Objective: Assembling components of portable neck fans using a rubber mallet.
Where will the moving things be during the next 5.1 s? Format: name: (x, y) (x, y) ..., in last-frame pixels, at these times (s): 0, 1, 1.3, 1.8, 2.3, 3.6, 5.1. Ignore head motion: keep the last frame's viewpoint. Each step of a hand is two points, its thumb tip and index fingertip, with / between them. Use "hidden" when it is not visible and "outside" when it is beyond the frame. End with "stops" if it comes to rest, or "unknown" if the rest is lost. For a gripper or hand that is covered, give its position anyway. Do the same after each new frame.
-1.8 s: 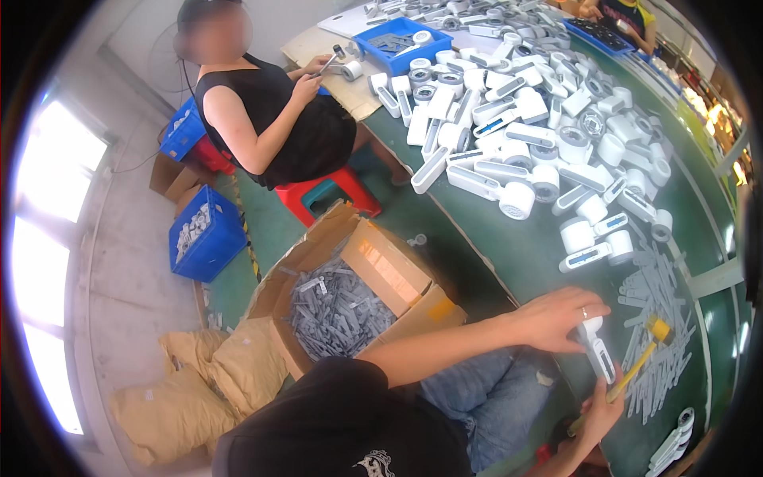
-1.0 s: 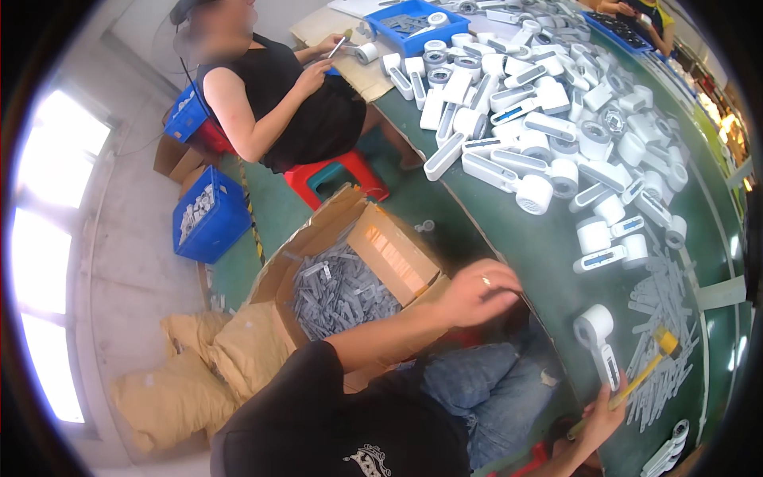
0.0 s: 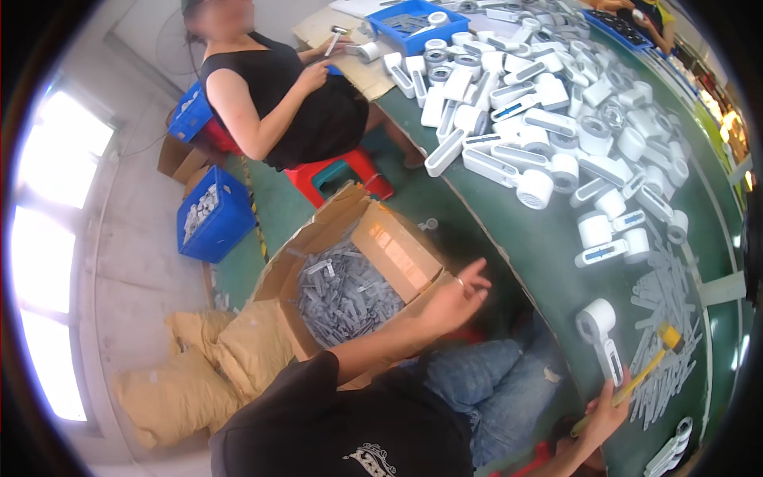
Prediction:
yellow rubber mallet: (643, 376) (638, 365) (638, 372) (639, 371) (639, 361) (633, 357) (662, 425)
left hand: (480, 292)/(478, 257) (589, 349)/(606, 331) (590, 349)/(605, 335) (589, 346)/(612, 332) (584, 336)/(616, 318) (581, 342)/(618, 320) (572, 330)/(608, 311)
right hand: (610, 381)/(624, 367) (604, 376)/(617, 362) (606, 379)/(620, 365) (609, 378)/(621, 365) (608, 369)/(621, 355) (598, 374)/(609, 361) (638, 419)/(645, 412)

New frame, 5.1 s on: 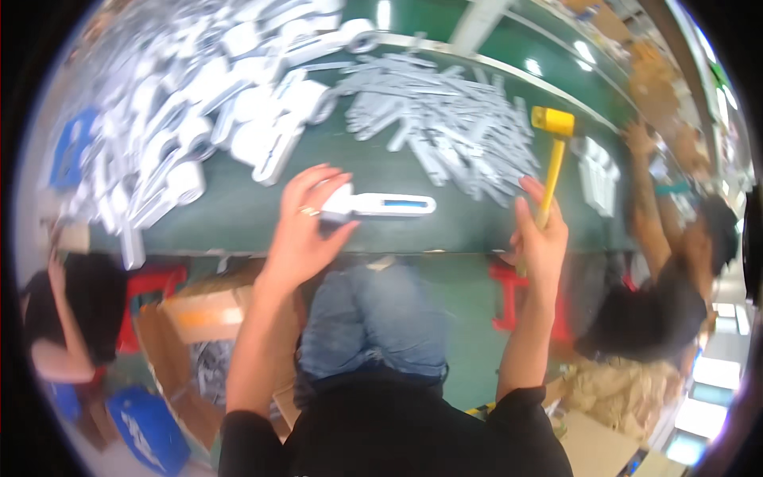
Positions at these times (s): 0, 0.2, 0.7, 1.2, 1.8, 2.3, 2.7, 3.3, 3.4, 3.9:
yellow rubber mallet: (552, 179) (595, 189) (604, 188) (576, 160) (483, 162) (465, 173) (476, 171) (505, 185) (498, 180) (515, 164)
white handheld fan body: (372, 204) (357, 203) (355, 199) (354, 199) (346, 199) (346, 199) (346, 199) (335, 198) (326, 198) (350, 198)
gray plastic cover strip: hidden (321, 67) (321, 67) (321, 67) (321, 67) (322, 70) (361, 113) (439, 210) (433, 209) hidden
left hand: (345, 224)/(345, 178) (331, 219)/(335, 178) (322, 213)/(326, 177) (328, 213)/(335, 178) (316, 195)/(313, 150) (304, 72)/(308, 67) (303, 58)/(302, 51) (412, 227)/(418, 225) (409, 227)/(416, 207) (374, 221)/(363, 174)
right hand: (516, 202)/(518, 188) (576, 200)/(581, 193) (584, 185)/(593, 187) (557, 162)/(565, 173) (453, 186)/(441, 184) (433, 202)/(427, 194) (442, 196)/(435, 190) (465, 211)/(456, 198) (460, 212)/(452, 199) (482, 196)/(480, 190)

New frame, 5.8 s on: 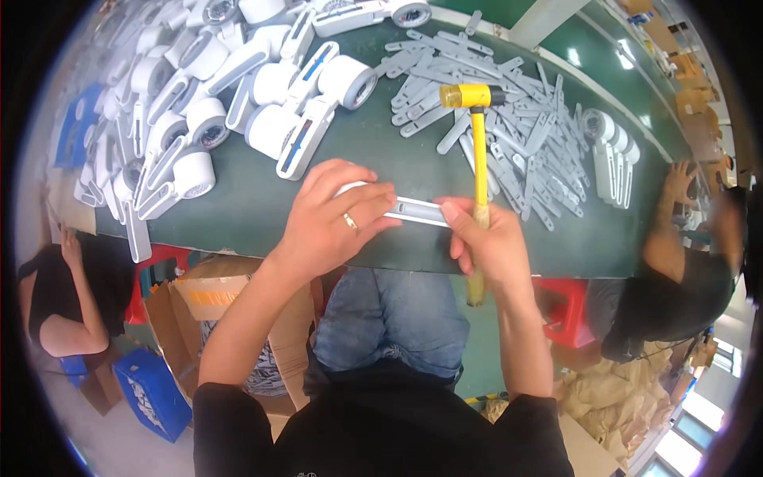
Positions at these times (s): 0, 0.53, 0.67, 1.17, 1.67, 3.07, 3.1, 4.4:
yellow rubber mallet: (480, 179) (459, 183) (473, 181) (490, 179) (510, 244) (516, 272) (526, 275) (439, 263)
white handheld fan body: (396, 206) (377, 210) (384, 210) (390, 208) (383, 212) (402, 211) (415, 209) (417, 200)
gray plastic cover strip: (417, 211) (408, 217) (416, 216) (430, 212) (418, 222) (432, 234) (445, 242) (376, 212)
left hand: (389, 222)/(390, 201) (390, 232)/(410, 219) (392, 234)/(418, 223) (397, 231)/(425, 218) (387, 226)/(411, 218) (388, 227)/(405, 210) (411, 226)/(421, 214) (376, 223)/(321, 140)
right hand: (443, 208)/(436, 209) (427, 216)/(421, 217) (443, 212)/(435, 212) (459, 200)/(446, 200) (507, 277)/(505, 236) (492, 313)/(496, 275) (505, 311)/(508, 276) (442, 315)/(445, 266)

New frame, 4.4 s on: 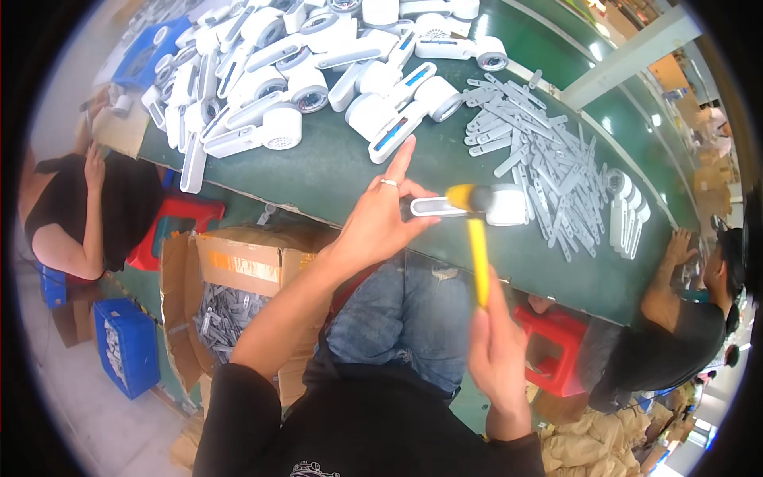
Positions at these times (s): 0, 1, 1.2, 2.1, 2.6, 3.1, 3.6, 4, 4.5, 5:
yellow rubber mallet: (479, 262) (548, 210) (560, 218) (569, 226) (580, 244) (533, 222) (524, 217) (547, 218) (544, 221) (549, 225)
white handheld fan body: (471, 206) (474, 204) (489, 207) (486, 194) (506, 196) (445, 225) (454, 228) (443, 217) (132, 172) (156, 127)
gray plastic cover strip: (438, 207) (451, 204) (466, 205) (471, 198) hidden hidden hidden hidden hidden hidden
left hand: (429, 221)/(403, 138) (432, 220)/(443, 198) (441, 217)/(451, 194) (466, 211)/(473, 180) (495, 229)/(500, 199) (458, 293)/(463, 270) (452, 242)/(467, 219) (432, 234)/(441, 209) (126, 171)/(123, 169) (144, 114)/(147, 124)
right hand: (473, 309)/(483, 266) (521, 229)/(529, 206) (525, 232)/(535, 209) (534, 236)/(542, 210) (520, 262)/(530, 241) (491, 249)/(497, 233) (488, 239)/(488, 228) (513, 230)/(511, 210) (513, 236)/(506, 220) (513, 238)/(509, 224)

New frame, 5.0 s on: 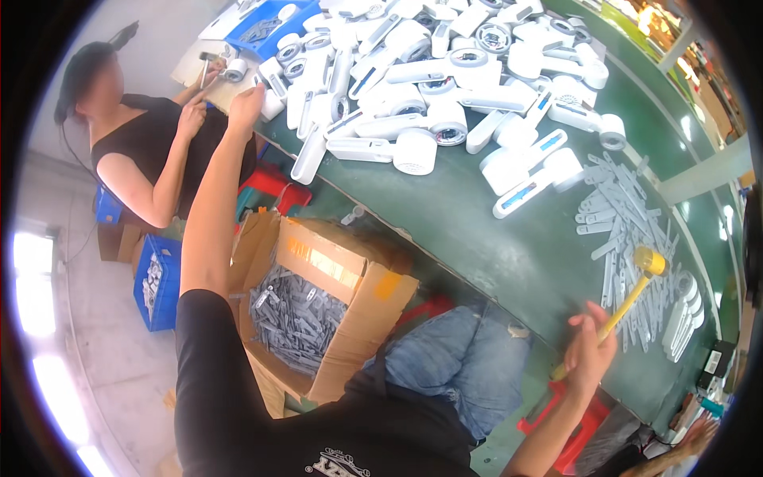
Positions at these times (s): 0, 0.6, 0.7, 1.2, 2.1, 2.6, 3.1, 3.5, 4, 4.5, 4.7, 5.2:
yellow rubber mallet: (619, 312) (614, 305) (617, 310) (677, 349) (600, 301) (624, 350) (627, 340) (619, 329) (632, 325) (607, 305) (605, 302) (595, 305)
white handheld fan body: (676, 310) (676, 310) (676, 310) (676, 310) (564, 296) (576, 297) (576, 297) (576, 297) (563, 291) (558, 292) (558, 293) (548, 284)
gray plastic cover strip: (640, 164) (640, 164) (640, 164) (640, 164) (640, 164) (641, 157) (642, 174) (576, 313) (582, 308) (570, 305) (569, 306) (560, 297)
left hand: (255, 83)/(255, 93) (333, 156)/(286, 101) (344, 148)/(298, 95) (435, 213)/(440, 166) (503, 226)/(515, 189) (638, 169)/(632, 154) (629, 163)/(625, 162) (570, 292)/(573, 292) (551, 301)/(587, 263) (553, 302)/(571, 288) (551, 303)/(565, 295) (541, 294)/(552, 286)
right hand: (586, 316)/(586, 302) (586, 315)/(585, 300) (589, 318)/(588, 303) (654, 349)/(662, 342) (577, 328)/(591, 313) (595, 339)/(601, 325) (600, 336)/(600, 323) (584, 331)/(586, 314) (599, 323)/(594, 315) (581, 315)/(580, 307) (582, 316)/(581, 308) (575, 302)/(563, 296)

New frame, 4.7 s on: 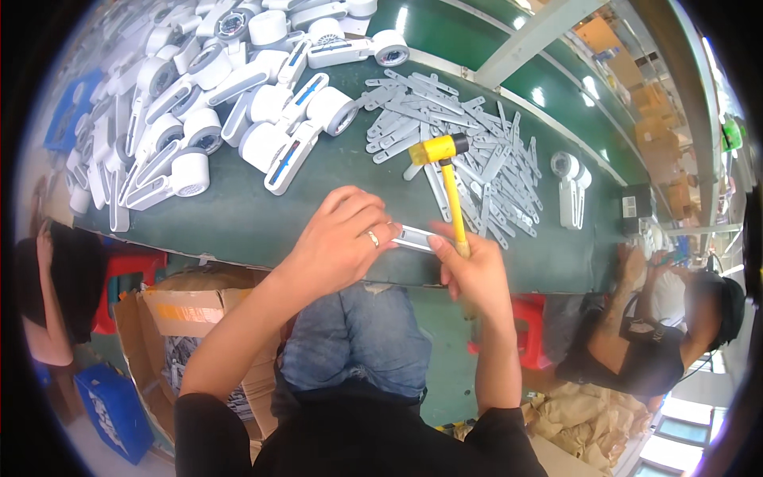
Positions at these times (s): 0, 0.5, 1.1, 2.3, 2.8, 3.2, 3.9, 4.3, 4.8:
yellow rubber mallet: (457, 215) (446, 223) (423, 216) (465, 298) (469, 296) (452, 280) (471, 268) (445, 260) (411, 272)
white handheld fan body: (391, 233) (372, 230) (356, 231) (364, 233) (377, 234) (403, 207) (402, 207) (402, 207) (400, 214)
gray plastic cover strip: (414, 238) (398, 236) (378, 239) (395, 240) (400, 258) (382, 221) (380, 219) (382, 218) (361, 231)
left hand: (388, 246)/(395, 232) (369, 243)/(373, 231) (360, 249)/(378, 237) (366, 243)/(380, 233) (379, 245)/(398, 237) (361, 250)/(376, 228) (362, 238)/(374, 223) (360, 240)/(373, 227) (360, 241)/(327, 167)
right hand: (436, 241)/(434, 232) (418, 232)/(407, 230) (392, 230)/(385, 227) (448, 341)/(462, 294) (458, 332)/(465, 289) (453, 328)/(463, 284) (448, 318)/(461, 273) (446, 315)/(459, 271) (424, 328)/(431, 281)

